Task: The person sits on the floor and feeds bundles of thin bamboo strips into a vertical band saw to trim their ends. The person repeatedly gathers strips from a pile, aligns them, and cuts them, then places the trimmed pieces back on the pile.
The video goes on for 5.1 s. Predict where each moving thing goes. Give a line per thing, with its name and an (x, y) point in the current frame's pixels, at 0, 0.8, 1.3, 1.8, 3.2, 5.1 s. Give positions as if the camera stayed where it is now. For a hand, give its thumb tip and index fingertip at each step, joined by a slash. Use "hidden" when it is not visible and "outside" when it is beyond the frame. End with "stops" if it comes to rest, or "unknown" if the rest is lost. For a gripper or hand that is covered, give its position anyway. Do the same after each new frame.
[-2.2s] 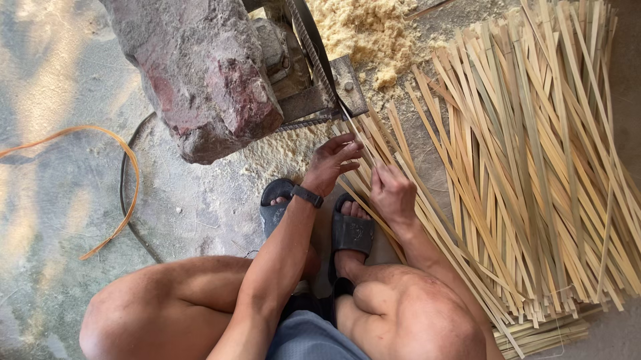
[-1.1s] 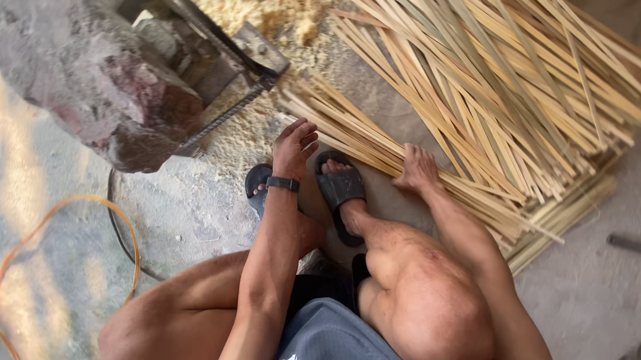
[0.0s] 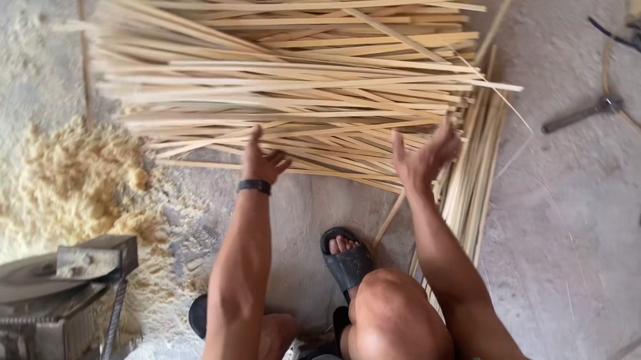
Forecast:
bundle of bamboo strips: (469, 185) (454, 178) (456, 199) (510, 193) (337, 188) outside
thin bamboo strip: hidden hidden hidden (460, 189) (507, 194) hidden
left hand: (257, 129)/(262, 140) (309, 144)/(308, 145) (404, 184)/(397, 176) (491, 212)/(450, 178) (361, 190)/(355, 163) outside
right hand: (398, 135)/(448, 120) (416, 191)/(474, 188) (437, 205)/(463, 204) (474, 224)/(478, 214) (467, 208)/(468, 205) outside

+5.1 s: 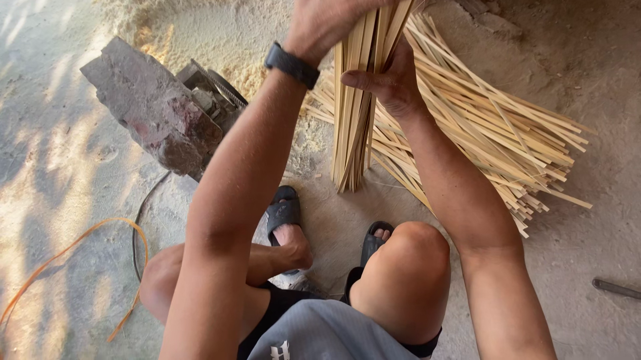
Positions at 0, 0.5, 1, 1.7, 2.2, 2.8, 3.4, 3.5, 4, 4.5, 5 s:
bundle of bamboo strips: (363, 75) (355, 80) (362, 109) (325, 206) (315, 194) (307, 187) (314, 192) (312, 190) (315, 187) (310, 182) (310, 181)
thin bamboo strip: hidden hidden hidden hidden (307, 151) (328, 113) hidden hidden hidden hidden hidden
thin bamboo strip: hidden hidden hidden hidden hidden hidden (287, 128) (278, 121) (306, 131) (307, 119) (307, 119)
thin bamboo strip: hidden hidden hidden hidden hidden hidden hidden hidden hidden (310, 153) (293, 138)
right hand: (344, 82)/(359, 41) (330, 86)/(340, 70) (337, 100)/(345, 96) (316, 179)/(317, 175) (306, 150)/(311, 153) (327, 115)/(328, 115) (300, 146)/(299, 138) (293, 140)/(292, 134) (317, 150)/(320, 146) (307, 156)/(305, 150) (283, 134)/(284, 130)

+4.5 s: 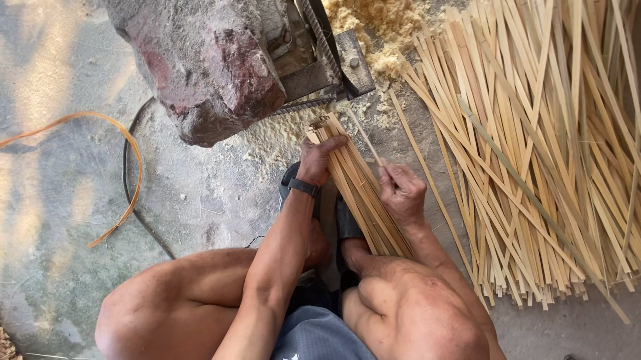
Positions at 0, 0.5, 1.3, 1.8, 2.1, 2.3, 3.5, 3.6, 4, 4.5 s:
thin bamboo strip: (383, 168) (365, 126) hidden hidden hidden hidden hidden hidden hidden hidden
thin bamboo strip: hidden hidden hidden (386, 164) (362, 125) (376, 138) hidden hidden hidden hidden
left hand: (342, 141)/(341, 135) (345, 131)/(344, 126) (344, 130)/(339, 121) (350, 131)/(348, 122) (346, 131)/(344, 122) (345, 131)/(341, 121) (346, 133)/(345, 125) (346, 133)/(344, 124) (344, 135)/(342, 128) (348, 133)/(346, 124)
right hand: (377, 170)/(379, 159) (355, 115)/(358, 107) (362, 124)/(362, 115) (375, 157)/(376, 150) (357, 118)/(359, 113) (367, 132)/(370, 127) (373, 149)/(377, 144) (373, 168)/(379, 157) (359, 118)/(362, 111) (379, 165)/(382, 150)

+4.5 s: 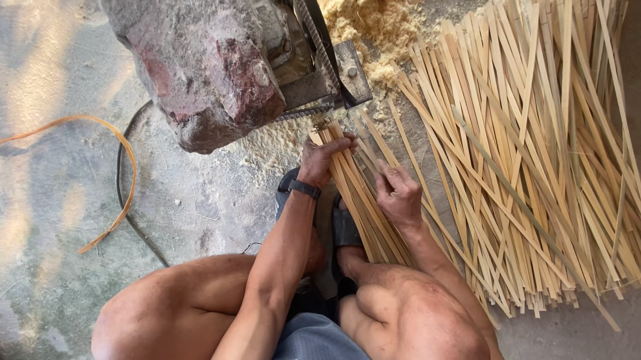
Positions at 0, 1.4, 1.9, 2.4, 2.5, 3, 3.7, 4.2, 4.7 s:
thin bamboo strip: hidden (375, 170) (380, 155) (369, 140) hidden hidden hidden hidden hidden
thin bamboo strip: hidden hidden hidden hidden hidden hidden (382, 172) (361, 122) (385, 151)
right hand: (376, 172)/(379, 158) (367, 168)/(373, 161) (373, 152)/(373, 146) (366, 138)/(369, 140) (376, 158)/(385, 149) (373, 140)/(370, 146) (375, 167)/(378, 159) (355, 120)/(358, 115) (379, 149)/(380, 145)

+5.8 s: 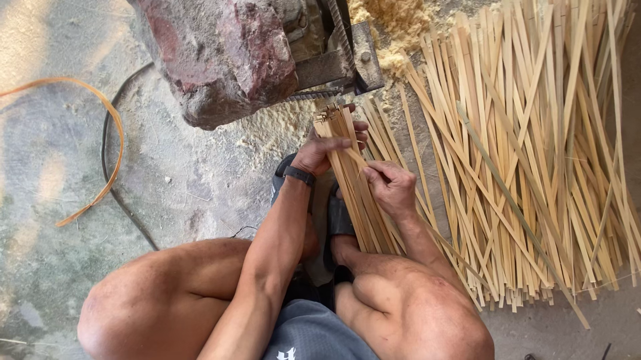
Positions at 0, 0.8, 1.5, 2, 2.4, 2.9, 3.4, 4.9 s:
thin bamboo strip: (369, 168) (376, 122) hidden hidden hidden hidden hidden hidden
thin bamboo strip: hidden hidden (390, 145) (378, 120) (380, 131) hidden hidden hidden
left hand: (346, 141)/(351, 111) (350, 133)/(325, 122) (351, 130)/(350, 117) (357, 129)/(352, 123) (356, 130)/(355, 114) (362, 128)/(357, 122) (353, 134)/(351, 118) (356, 131)/(354, 124)
right hand: (368, 169)/(370, 164) (374, 117)/(376, 120) (386, 141)/(386, 135) (375, 119)/(376, 121) (378, 133)/(380, 126) (385, 159)/(390, 149) (366, 108)/(368, 103) (364, 108)/(367, 100)

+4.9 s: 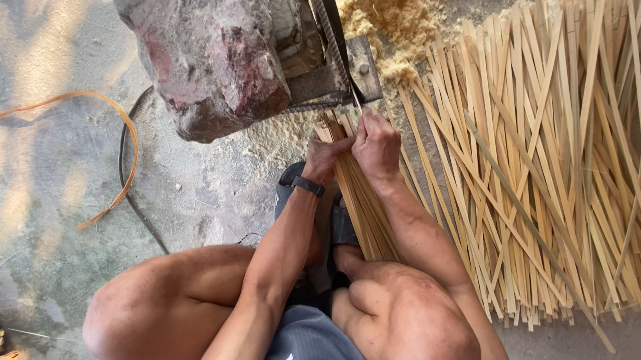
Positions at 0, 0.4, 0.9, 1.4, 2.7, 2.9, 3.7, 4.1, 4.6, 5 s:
thin bamboo strip: hidden (381, 175) (364, 125) hidden hidden hidden hidden hidden hidden hidden
thin bamboo strip: hidden hidden hidden hidden (386, 167) (382, 149) hidden hidden hidden hidden
thin bamboo strip: hidden hidden hidden hidden hidden hidden (384, 158) (366, 121) (377, 139) (381, 140)
right hand: (360, 120)/(363, 111) (378, 173)/(381, 161) (364, 128)/(363, 124) (376, 166)/(375, 157) (379, 167)/(383, 157) (379, 150)/(380, 144) (382, 157)/(383, 147) (362, 120)/(365, 118) (373, 139)/(376, 133) (373, 137)/(377, 132)

